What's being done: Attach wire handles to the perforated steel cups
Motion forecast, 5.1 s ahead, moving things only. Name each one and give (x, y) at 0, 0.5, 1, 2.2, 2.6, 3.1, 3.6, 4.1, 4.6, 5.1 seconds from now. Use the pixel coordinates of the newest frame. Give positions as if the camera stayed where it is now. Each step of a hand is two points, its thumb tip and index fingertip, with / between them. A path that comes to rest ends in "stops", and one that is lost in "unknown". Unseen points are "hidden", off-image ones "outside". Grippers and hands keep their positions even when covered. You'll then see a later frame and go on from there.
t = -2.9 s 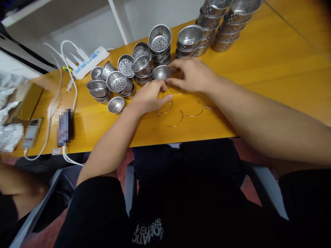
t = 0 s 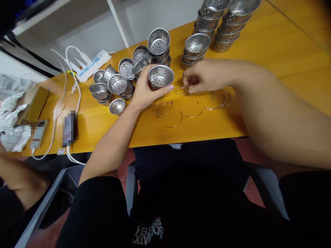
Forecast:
perforated steel cup: (161, 77) (157, 75) (160, 76) (163, 76) (163, 76) (165, 76) (164, 75) (164, 75) (163, 74) (172, 52)
curved wire handle: (180, 88) (180, 74) hidden (168, 67) (167, 70) (168, 77) (165, 76) (165, 76) (164, 77) (173, 53)
left hand: (176, 86)/(164, 65) (175, 85)/(162, 57) (168, 93)/(160, 62) (172, 90)/(162, 61) (172, 89)/(163, 64) (172, 91)/(168, 64) (172, 92)/(167, 65) (172, 90)/(166, 62) (170, 89)/(163, 56) (171, 80)/(159, 77)
right hand: (192, 91)/(189, 88) (188, 82)/(186, 76) (175, 64)/(179, 55) (171, 72)/(169, 70) (166, 72)/(167, 69) (165, 80)/(175, 74) (163, 83)/(174, 77) (163, 79)/(170, 72) (172, 82)/(166, 80) (175, 67)/(175, 64)

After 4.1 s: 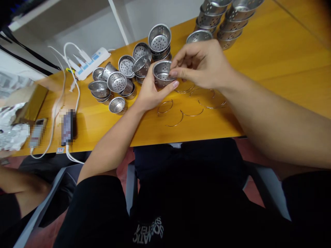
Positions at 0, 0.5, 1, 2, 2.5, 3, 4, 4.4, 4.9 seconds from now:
perforated steel cup: (164, 73) (163, 72) (172, 49) (161, 66) stops
perforated steel cup: (199, 37) (199, 37) (199, 37) (199, 37) (195, 43) (194, 42) (159, 66) (163, 70) (158, 72)
curved wire handle: (165, 74) (164, 75) (174, 50) hidden hidden hidden hidden hidden hidden
curved wire handle: (185, 92) (185, 92) (185, 92) (185, 92) (185, 92) (185, 92) (178, 91) (178, 93) (182, 65)
left hand: (172, 88)/(167, 59) (171, 88)/(163, 53) (172, 78)/(160, 75) (172, 99)/(160, 101) (171, 101)/(160, 103) (170, 100)/(160, 103) (171, 73)/(160, 59) (174, 79)/(161, 56) (169, 91)/(160, 59)
right hand: (164, 76)/(171, 70) (173, 80)/(167, 78) (175, 65)/(176, 61) (176, 67)/(173, 57) (196, 56)/(192, 57) (187, 57)/(192, 53) (187, 93)/(186, 93) (185, 100)/(189, 96) (184, 73)/(185, 70)

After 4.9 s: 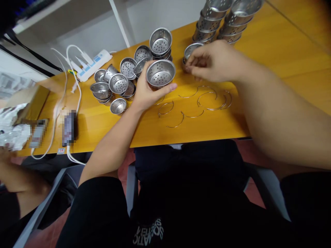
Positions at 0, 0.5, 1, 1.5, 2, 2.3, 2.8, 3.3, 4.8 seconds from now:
perforated steel cup: (160, 74) (165, 77) (166, 78) (168, 80) (166, 80) (166, 80) (165, 77) (163, 76) (163, 65)
curved wire handle: (183, 68) (170, 62) (168, 68) (168, 74) (168, 81) (167, 82) (170, 76) (164, 76) hidden
left hand: (170, 92)/(161, 62) (172, 94)/(164, 62) (174, 94)/(164, 63) (178, 96)/(168, 69) (175, 95)/(169, 69) (175, 94)/(168, 69) (173, 93)/(165, 65) (172, 90)/(164, 60) (158, 74)/(155, 71)
right hand: (184, 75)/(186, 72) (174, 67)/(173, 68) (170, 72)/(169, 74) (167, 74)/(168, 75) (174, 87)/(176, 79) (173, 90)/(175, 81) (172, 75)/(172, 70) (172, 77)/(172, 79) (164, 74)/(162, 71)

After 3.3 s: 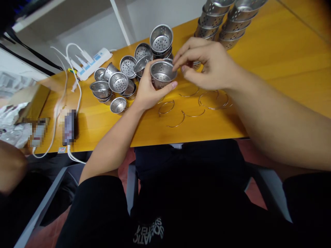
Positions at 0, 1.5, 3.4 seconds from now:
perforated steel cup: (163, 74) (164, 63) (167, 63)
perforated steel cup: (196, 45) (196, 45) (146, 58)
left hand: (173, 89)/(164, 57) (159, 72)/(156, 69) (158, 67)/(149, 46)
right hand: (172, 75)/(173, 77) (164, 72)/(163, 69) (166, 110)/(157, 108)

